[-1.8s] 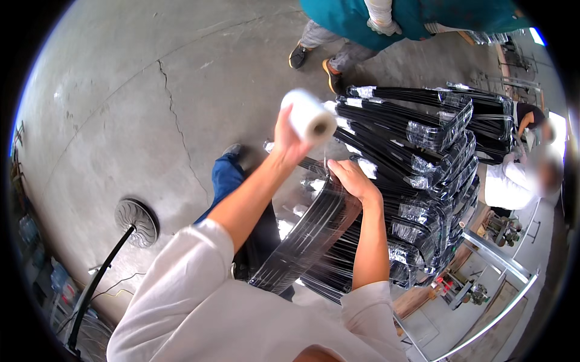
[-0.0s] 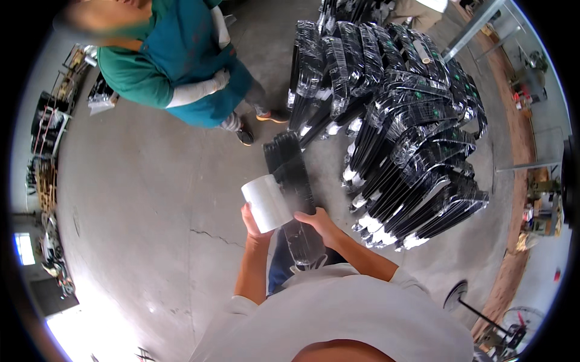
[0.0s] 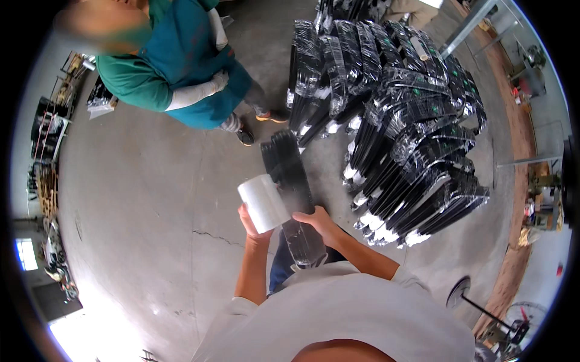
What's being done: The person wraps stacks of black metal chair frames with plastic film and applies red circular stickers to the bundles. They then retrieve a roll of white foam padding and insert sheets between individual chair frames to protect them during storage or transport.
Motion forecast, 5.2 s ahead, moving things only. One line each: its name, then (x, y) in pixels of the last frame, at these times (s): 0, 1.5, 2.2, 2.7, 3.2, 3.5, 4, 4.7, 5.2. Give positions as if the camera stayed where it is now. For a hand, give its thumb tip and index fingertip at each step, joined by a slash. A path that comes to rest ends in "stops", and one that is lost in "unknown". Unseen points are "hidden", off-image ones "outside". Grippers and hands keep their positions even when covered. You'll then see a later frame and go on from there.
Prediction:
roll of clear plastic film: (263, 203) (225, 79) (267, 57) (250, 108) (271, 108) (310, 154) (358, 195) (429, 93) (432, 95)
wrapped bundle of black chair frames: (294, 195) (249, 95) (281, 65) stops
left hand: (235, 201)/(260, 179) (209, 69)/(225, 69) (254, 46)/(269, 50) (243, 100)/(260, 105) (265, 96)/(283, 101) (305, 141)/(319, 146) (364, 178)/(364, 178) (344, 123)/(348, 125) (312, 83)/(313, 82)
right hand: (294, 215)/(292, 214) (257, 93)/(255, 103) (278, 72)/(286, 73) (211, 51)/(229, 24) (191, 192)/(208, 10) (382, 199)/(385, 161) (370, 186)/(388, 181) (419, 92)/(443, 85) (418, 96)/(421, 80)

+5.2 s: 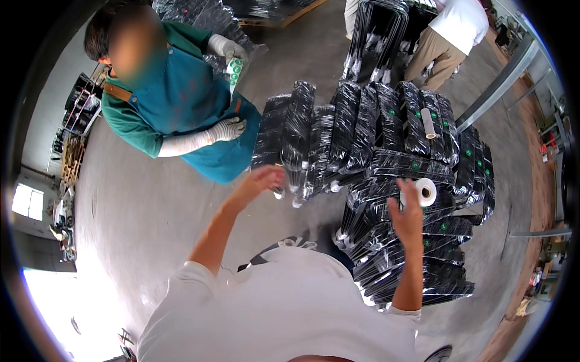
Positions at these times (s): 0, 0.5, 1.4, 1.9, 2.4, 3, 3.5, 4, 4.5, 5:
strip of green round stickers: (235, 72) (235, 72) (220, 95) (212, 114) (231, 111) (234, 113) (242, 115) (247, 124) (248, 129) (248, 121)
left hand: (274, 175)/(280, 170) (235, 84)/(212, 70) (230, 131)/(231, 135) (213, 147)/(222, 141) (222, 146)/(230, 140) (242, 153)/(249, 146) (261, 158)/(261, 141) (261, 164)/(267, 144) (264, 168)/(263, 147) (259, 175)/(258, 142)
right hand: (391, 200)/(401, 180) (337, 218)/(332, 202) (241, 144)/(244, 128) (219, 157)/(217, 148) (227, 160)/(227, 156) (370, 132)/(376, 126) (263, 144)/(257, 133) (324, 124)/(327, 123) (318, 112)/(321, 104) (259, 147)/(257, 139)

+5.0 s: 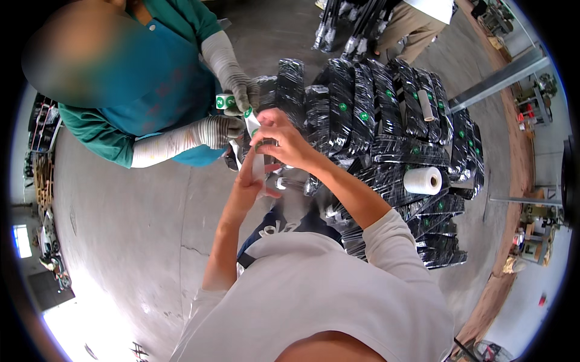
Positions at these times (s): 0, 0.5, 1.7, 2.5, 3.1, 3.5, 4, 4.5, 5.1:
roll of clear plastic film: (422, 180) (422, 180) (422, 180) (427, 181) (377, 210) (340, 255) (324, 296) (360, 305) (411, 324)
strip of green round stickers: (255, 131) (258, 145) (246, 155) (272, 177) (375, 219) outside stops
left hand: (263, 184)/(256, 143) (269, 189)/(262, 149) (262, 182)/(255, 153) (259, 201)/(257, 187) (254, 196)/(240, 182) (308, 230)/(306, 208) (319, 301)/(323, 285) (360, 309)/(356, 298) (408, 332)/(407, 321)
right hand: (259, 150)/(257, 143) (319, 117)/(319, 116) (303, 141)/(313, 119) (412, 177)/(436, 166) (371, 214)/(385, 191) (339, 254)/(350, 228) (401, 268)/(407, 263) (416, 258)/(428, 243) (415, 325)/(414, 314)

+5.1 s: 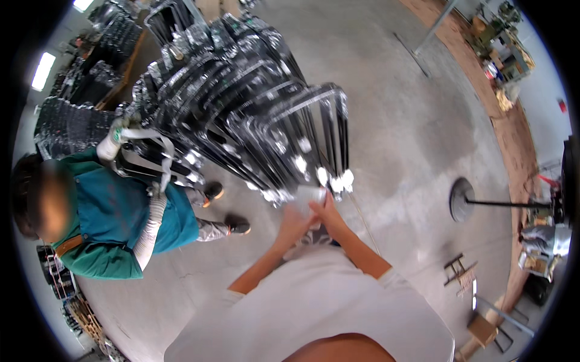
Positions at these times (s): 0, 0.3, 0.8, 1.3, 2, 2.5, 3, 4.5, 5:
roll of clear plastic film: (308, 202) (340, 212) (335, 261) (296, 277) (174, 308) (127, 287) (90, 243) (79, 124) (91, 80)
left hand: (315, 215)/(302, 202) (325, 219)/(322, 206) (322, 240)/(322, 235) (280, 271)/(277, 272) (177, 299)/(178, 301) (136, 285)/(141, 289) (98, 245)/(102, 248) (85, 129)/(86, 132) (102, 83)/(102, 84)
right hand: (313, 199)/(318, 190) (357, 197)/(339, 192) (349, 240)/(336, 224) (298, 253)/(289, 255) (184, 291)/(186, 292) (136, 276)/(141, 279) (96, 236)/(100, 242) (87, 121)/(89, 125) (99, 78)/(104, 79)

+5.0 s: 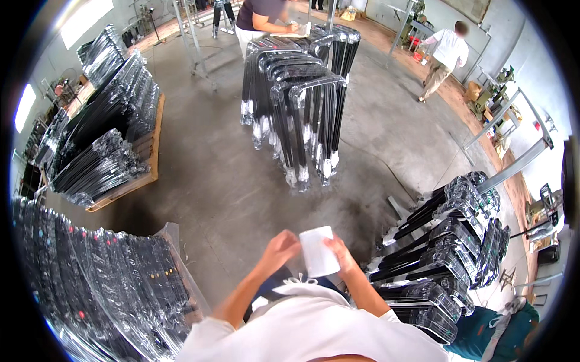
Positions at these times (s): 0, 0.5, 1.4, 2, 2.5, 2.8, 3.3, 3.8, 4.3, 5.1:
roll of clear plastic film: (319, 252) (316, 170) (318, 111) (300, 96) (298, 99) (294, 106) (304, 109) (327, 128) (385, 184) (406, 142)
left hand: (299, 243)/(297, 244) (303, 164)/(300, 165) (314, 100)/(317, 103) (301, 88)/(302, 94) (298, 91)/(299, 98) (295, 97)/(292, 106) (308, 99)/(305, 107) (331, 115)/(327, 124) (388, 174)/(380, 182) (407, 135)/(402, 144)
right hand: (326, 240)/(315, 235) (325, 156)/(311, 163) (327, 102)/(313, 107) (307, 96)/(316, 102) (294, 99)/(309, 107) (294, 98)/(304, 113) (309, 101)/(312, 124) (336, 123)/(334, 144) (400, 187)/(388, 193) (419, 142)/(411, 150)

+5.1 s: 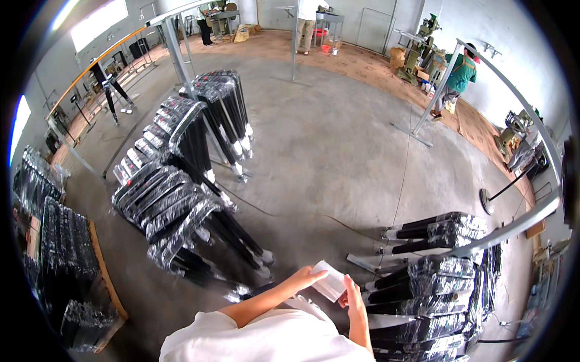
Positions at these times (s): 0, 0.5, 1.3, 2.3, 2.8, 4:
roll of clear plastic film: (329, 281) (351, 180) (374, 91) (355, 47) (348, 44) (349, 48)
roll of red round stickers: hidden hidden hidden (352, 5) (352, 5) (342, 17)
left hand: (328, 272)/(326, 277) (349, 170)/(347, 177) (371, 85)/(371, 92) (348, 43)/(350, 46) (344, 42)/(343, 45) (347, 47)/(341, 49)
right hand: (349, 276)/(340, 288) (366, 175)/(361, 182) (377, 91)/(378, 93) (365, 32)/(363, 33) (340, 21)/(340, 17) (328, 33)/(326, 34)

